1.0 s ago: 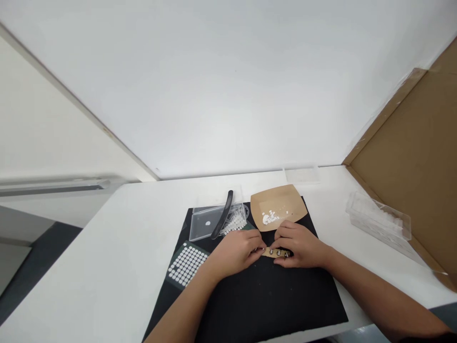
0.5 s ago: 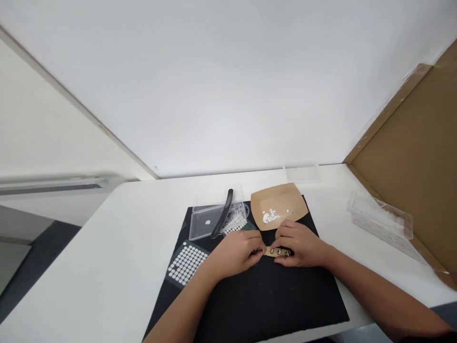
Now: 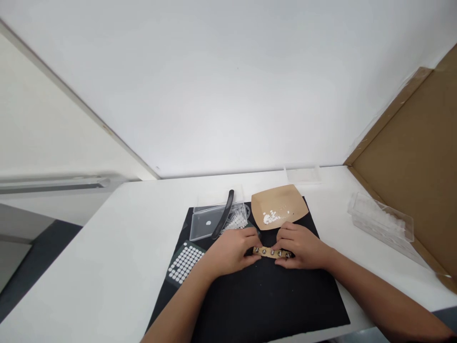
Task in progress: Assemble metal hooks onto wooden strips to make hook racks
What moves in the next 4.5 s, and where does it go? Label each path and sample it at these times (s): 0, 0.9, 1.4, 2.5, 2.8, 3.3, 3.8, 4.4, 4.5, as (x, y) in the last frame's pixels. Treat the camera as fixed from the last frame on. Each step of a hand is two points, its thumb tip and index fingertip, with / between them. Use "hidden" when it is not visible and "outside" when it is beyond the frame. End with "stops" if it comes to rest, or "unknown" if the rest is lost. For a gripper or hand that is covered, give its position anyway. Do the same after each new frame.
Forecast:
small metal hook: (256, 250) (273, 241) (279, 246) (280, 252) (281, 258) (277, 247) (278, 241) stops
left hand: (258, 254)/(260, 251) (273, 244)/(263, 249) (277, 247)/(276, 251) (277, 255)/(274, 257) (277, 263)/(272, 263) (275, 245)/(270, 251) stops
right hand: (276, 262)/(275, 252) (273, 259)/(274, 239) (279, 247)/(278, 248) (281, 252)/(280, 252) (281, 258)/(281, 257) (280, 245)/(280, 245) (281, 238)/(280, 242) stops

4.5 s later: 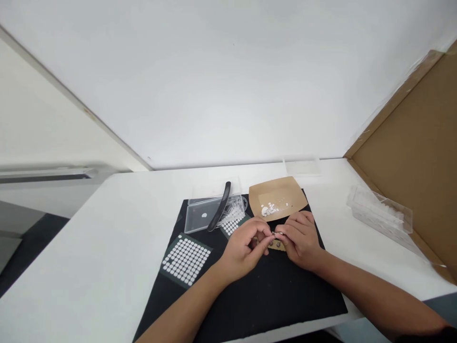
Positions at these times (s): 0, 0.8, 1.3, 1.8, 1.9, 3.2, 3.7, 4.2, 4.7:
small metal hook: (276, 233) (275, 230) (279, 226) (280, 226) (279, 226) (277, 232) (275, 240) (255, 240) (255, 241)
left hand: (272, 236)/(270, 240) (267, 237)/(270, 238) (264, 231)/(264, 234) (256, 218)/(262, 217) (255, 217)/(259, 218) (272, 238)/(276, 227) (270, 244)/(277, 238) (254, 239)/(257, 243) (254, 241)/(259, 243)
right hand: (279, 231)/(277, 235) (278, 231)/(277, 234) (282, 226)/(280, 228) (283, 225)/(282, 229) (282, 226)/(281, 229) (279, 234)/(283, 239) (276, 240)/(281, 244) (271, 249)/(270, 237) (269, 248)/(268, 239)

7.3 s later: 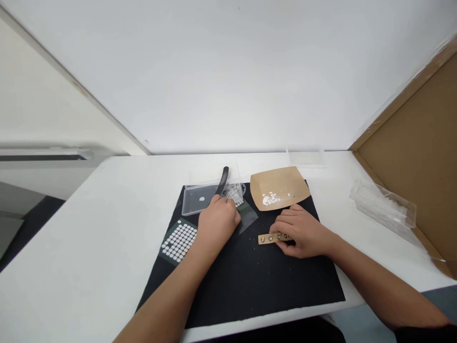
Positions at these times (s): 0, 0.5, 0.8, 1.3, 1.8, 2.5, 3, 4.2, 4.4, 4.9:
white adhesive dot: hidden (257, 210) (270, 221) (273, 224) (276, 225) (276, 230) (274, 232) (267, 246) stops
left hand: (231, 209)/(232, 215) (254, 212)/(255, 214) (273, 222)/(268, 223) (277, 225)/(269, 226) (276, 224)/(274, 226) (258, 248)/(262, 231) (261, 246)/(263, 242) (268, 252)/(267, 252) stops
right hand: (279, 241)/(274, 236) (275, 245)/(272, 231) (276, 228)/(276, 223) (275, 226)/(277, 226) (279, 225)/(280, 228) (279, 228)/(280, 232) (276, 229)/(279, 233) (270, 240)/(274, 244) (272, 239)/(277, 244) (270, 243)/(275, 246)

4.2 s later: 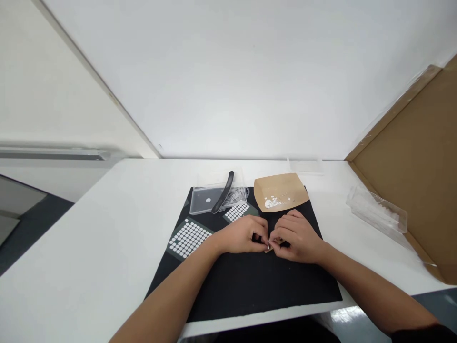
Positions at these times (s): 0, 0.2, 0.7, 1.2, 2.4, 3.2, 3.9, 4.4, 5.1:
left hand: (269, 251)/(268, 251) (270, 250)/(269, 251) (271, 250)/(270, 251) (272, 250)/(269, 250) (271, 250)/(267, 250) (272, 249)/(269, 250) (267, 249)/(268, 250) (268, 249)/(269, 250) (240, 218)/(240, 218)

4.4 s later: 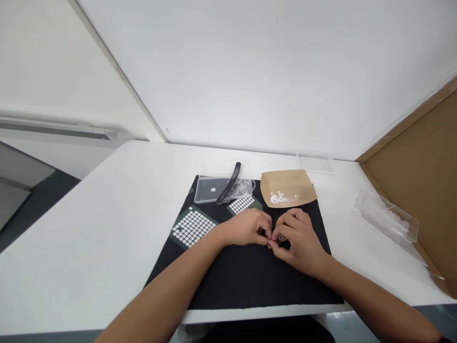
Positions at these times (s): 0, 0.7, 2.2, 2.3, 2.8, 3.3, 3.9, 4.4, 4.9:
wooden strip with metal hooks: (281, 240) (281, 238) (281, 237) (281, 238) (282, 237) (287, 236) (287, 236) (290, 234) (285, 235)
white adhesive dot: hidden hidden hidden hidden hidden (277, 214) (283, 221) (288, 227) (289, 232)
left hand: (272, 245)/(273, 246) (244, 211)/(244, 211) (243, 208)/(241, 214) (243, 207)/(241, 213) (240, 203)/(240, 208) (278, 215)/(273, 218) (286, 223)/(278, 225) (285, 238)/(286, 231) (277, 240)/(278, 240)
right hand: (273, 240)/(276, 241) (271, 239)/(275, 241) (271, 241)/(275, 237) (271, 241)/(275, 237) (271, 243)/(274, 234) (286, 225)/(288, 218) (286, 223)/(287, 225) (291, 228)/(292, 231) (293, 232)/(297, 239)

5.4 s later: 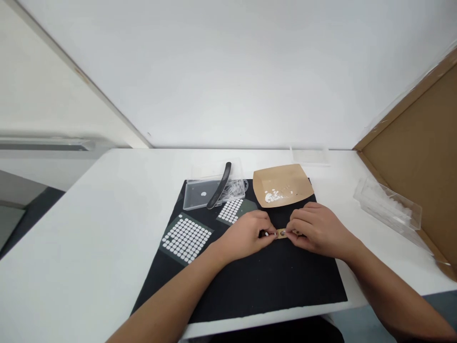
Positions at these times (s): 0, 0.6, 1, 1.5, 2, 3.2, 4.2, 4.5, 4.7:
white adhesive dot: (285, 231) (276, 232) (275, 231) (275, 233) (275, 232) (275, 233) (275, 234) (275, 234) hidden
right hand: (288, 230)/(291, 234) (281, 234)/(283, 236) (279, 232)/(284, 235) (279, 232)/(286, 238) (282, 231)/(286, 238) (283, 229)/(285, 237) (275, 236)/(279, 234) stops

